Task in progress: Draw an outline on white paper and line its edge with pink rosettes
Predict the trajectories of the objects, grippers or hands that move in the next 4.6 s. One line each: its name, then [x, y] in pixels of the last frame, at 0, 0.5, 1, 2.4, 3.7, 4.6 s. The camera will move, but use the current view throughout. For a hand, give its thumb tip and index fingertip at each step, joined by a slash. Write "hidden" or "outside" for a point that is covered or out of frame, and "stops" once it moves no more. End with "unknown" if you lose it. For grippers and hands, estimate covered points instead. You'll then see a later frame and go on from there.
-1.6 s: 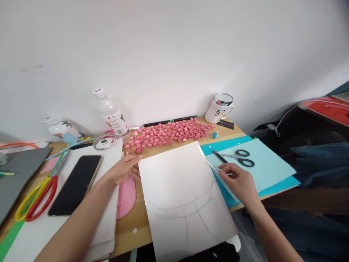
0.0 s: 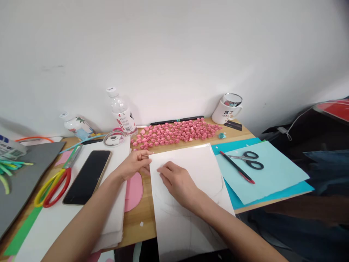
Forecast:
left hand: [156, 162]/[154, 158] [152, 161]/[151, 158] [151, 164]/[152, 159] [154, 169]/[159, 161] [155, 170]/[151, 165] [156, 169]/[153, 164]
right hand: [164, 174]/[158, 176] [157, 171]/[151, 172] [158, 168]/[153, 169] [155, 192]/[157, 194] stops

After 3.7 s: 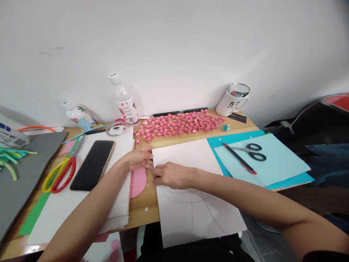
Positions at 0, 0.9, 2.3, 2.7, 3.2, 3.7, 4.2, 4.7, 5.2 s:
left hand: [159, 159]/[155, 155] [159, 159]/[156, 154] [160, 159]/[155, 155] [160, 160]/[156, 156] [159, 160]/[155, 155] [159, 159]/[155, 155] [159, 159]/[154, 155] [160, 150]/[160, 147] [159, 150]/[159, 153]
right hand: [159, 181]/[160, 184] [158, 181]/[158, 184] [158, 181]/[162, 185] [159, 183]/[163, 186] [157, 182]/[160, 184] [156, 184]/[158, 185] [159, 178]/[157, 180] [175, 149]/[175, 151] [164, 152]/[161, 155]

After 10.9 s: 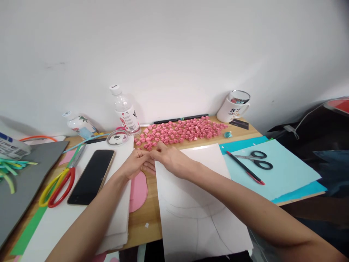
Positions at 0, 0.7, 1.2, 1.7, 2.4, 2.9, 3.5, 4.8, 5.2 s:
left hand: [157, 154]/[157, 162] [158, 156]/[157, 163] [159, 157]/[157, 163] [158, 155]/[158, 163] [159, 161]/[159, 162] [159, 169]/[161, 162] [159, 158]/[158, 164] [163, 171]/[163, 155] [163, 173]/[163, 161]
right hand: [154, 160]/[153, 159] [158, 161]/[155, 160] [159, 162]/[154, 161] [159, 162]/[156, 162] [159, 157]/[158, 159] [158, 162]/[154, 161] [170, 172]/[167, 177] [178, 228]/[177, 235] [163, 205]/[161, 205]

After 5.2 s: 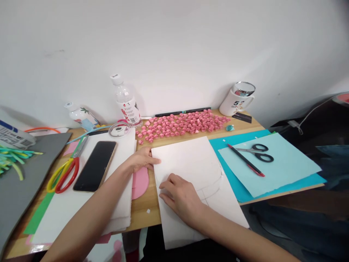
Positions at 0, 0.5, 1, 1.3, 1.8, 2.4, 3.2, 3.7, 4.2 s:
right hand: [164, 193]/[162, 193] [164, 192]/[161, 191] [166, 190]/[161, 191] [168, 184]/[158, 186] [170, 185]/[160, 186] [169, 185]/[158, 186] [169, 186]/[164, 187] [169, 185]/[163, 188] [161, 181]/[159, 181]

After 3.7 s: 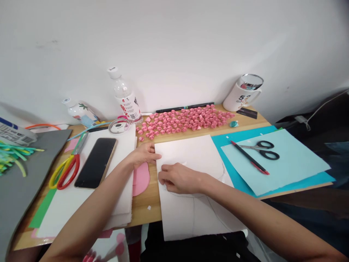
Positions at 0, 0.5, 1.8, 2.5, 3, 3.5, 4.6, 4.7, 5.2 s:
curled white tape backing strip: hidden [182, 164] [181, 164] [180, 161] [219, 175] hidden hidden hidden hidden
left hand: [165, 158]/[162, 151] [165, 160]/[160, 152] [165, 158]/[162, 151] [164, 161]/[163, 151] [164, 160]/[164, 148] [165, 159]/[163, 144] [170, 161]/[163, 148] stops
right hand: [169, 182]/[163, 185] [162, 179]/[159, 178] [162, 177]/[162, 179] [163, 182]/[161, 183] [241, 177]/[246, 184] [274, 213]/[265, 214] [229, 175]/[222, 172] [228, 175]/[223, 173] [229, 176]/[227, 174]

